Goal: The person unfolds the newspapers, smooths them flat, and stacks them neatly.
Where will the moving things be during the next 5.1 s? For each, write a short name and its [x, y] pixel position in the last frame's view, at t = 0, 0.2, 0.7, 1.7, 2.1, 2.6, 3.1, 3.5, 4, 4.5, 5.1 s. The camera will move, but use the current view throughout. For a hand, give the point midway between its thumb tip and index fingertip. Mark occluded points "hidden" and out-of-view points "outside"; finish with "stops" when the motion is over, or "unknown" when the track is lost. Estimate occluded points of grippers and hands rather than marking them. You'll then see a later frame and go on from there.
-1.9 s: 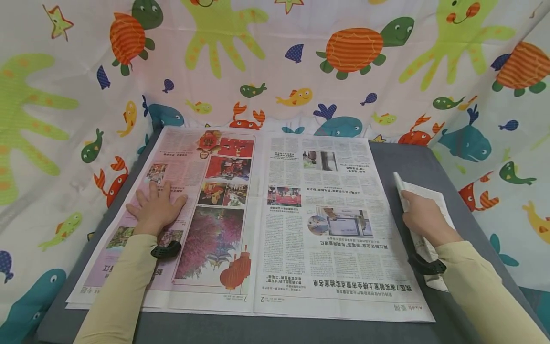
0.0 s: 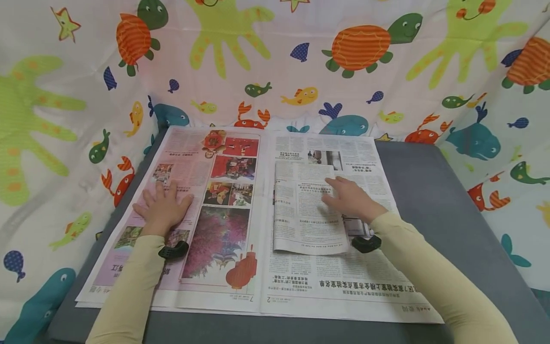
newspaper with red masthead and orange page: [308, 207] [308, 207] [308, 207] [308, 207] [308, 207] [308, 207] [308, 205] [308, 204] [308, 204] [307, 204] [297, 201]
right hand: [324, 188] [342, 196] [350, 203] [350, 203] unknown

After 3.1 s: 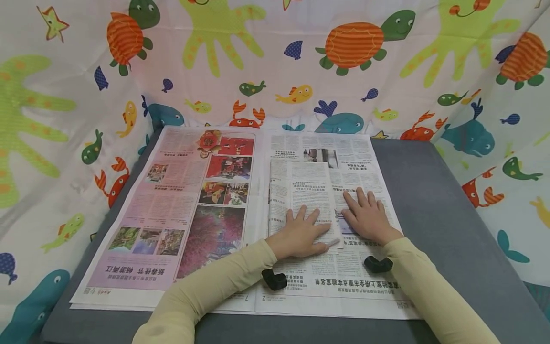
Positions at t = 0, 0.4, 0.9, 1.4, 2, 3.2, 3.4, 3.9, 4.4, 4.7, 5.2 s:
newspaper with red masthead and orange page: [303, 204] [303, 203] [303, 202] [303, 202] [292, 199] [266, 197] [263, 199] stops
left hand: [331, 234] [323, 236] [310, 226] [308, 225] [256, 198] [202, 225] [199, 220] [198, 210] [267, 205] unknown

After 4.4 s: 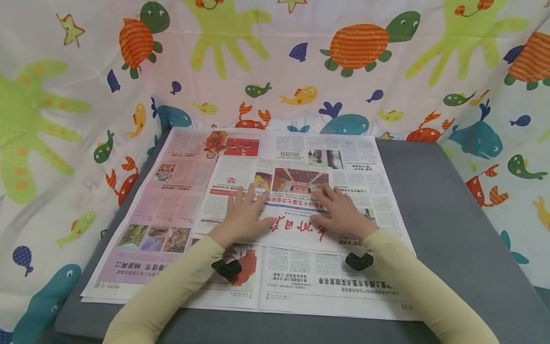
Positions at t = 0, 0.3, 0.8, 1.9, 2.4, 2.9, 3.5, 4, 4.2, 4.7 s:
newspaper with red masthead and orange page: [266, 201] [266, 200] [265, 201] [261, 208] [272, 201] [280, 196] stops
right hand: [313, 205] [300, 213] [302, 212] [313, 200] [322, 201] [330, 202] stops

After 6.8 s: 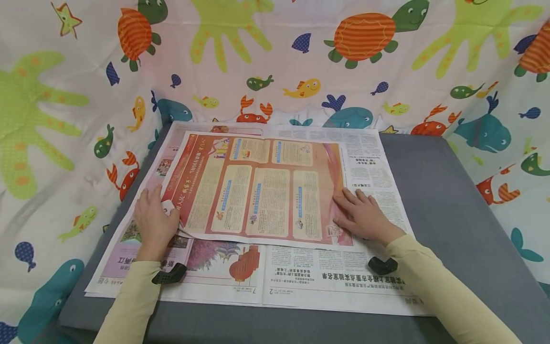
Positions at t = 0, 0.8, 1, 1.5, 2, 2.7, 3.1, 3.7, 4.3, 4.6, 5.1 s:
newspaper with red masthead and orange page: [254, 186] [254, 187] [254, 187] [254, 187] [254, 187] [253, 186] [258, 202] [277, 218] [281, 210] [279, 204] [280, 200]
left hand: [171, 196] [171, 211] [170, 212] [258, 180] unknown
right hand: [335, 205] [337, 205] [338, 205] [303, 206] unknown

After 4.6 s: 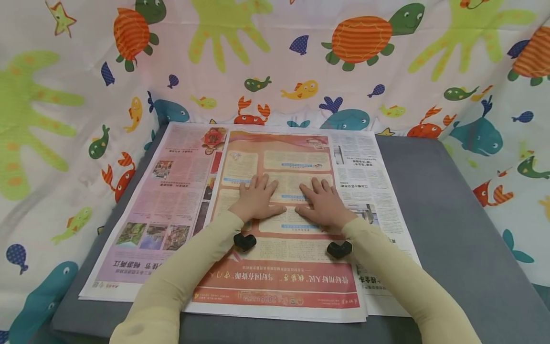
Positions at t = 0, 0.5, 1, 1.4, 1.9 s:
right hand: [300, 195] [303, 193] [339, 193] [346, 192] unknown

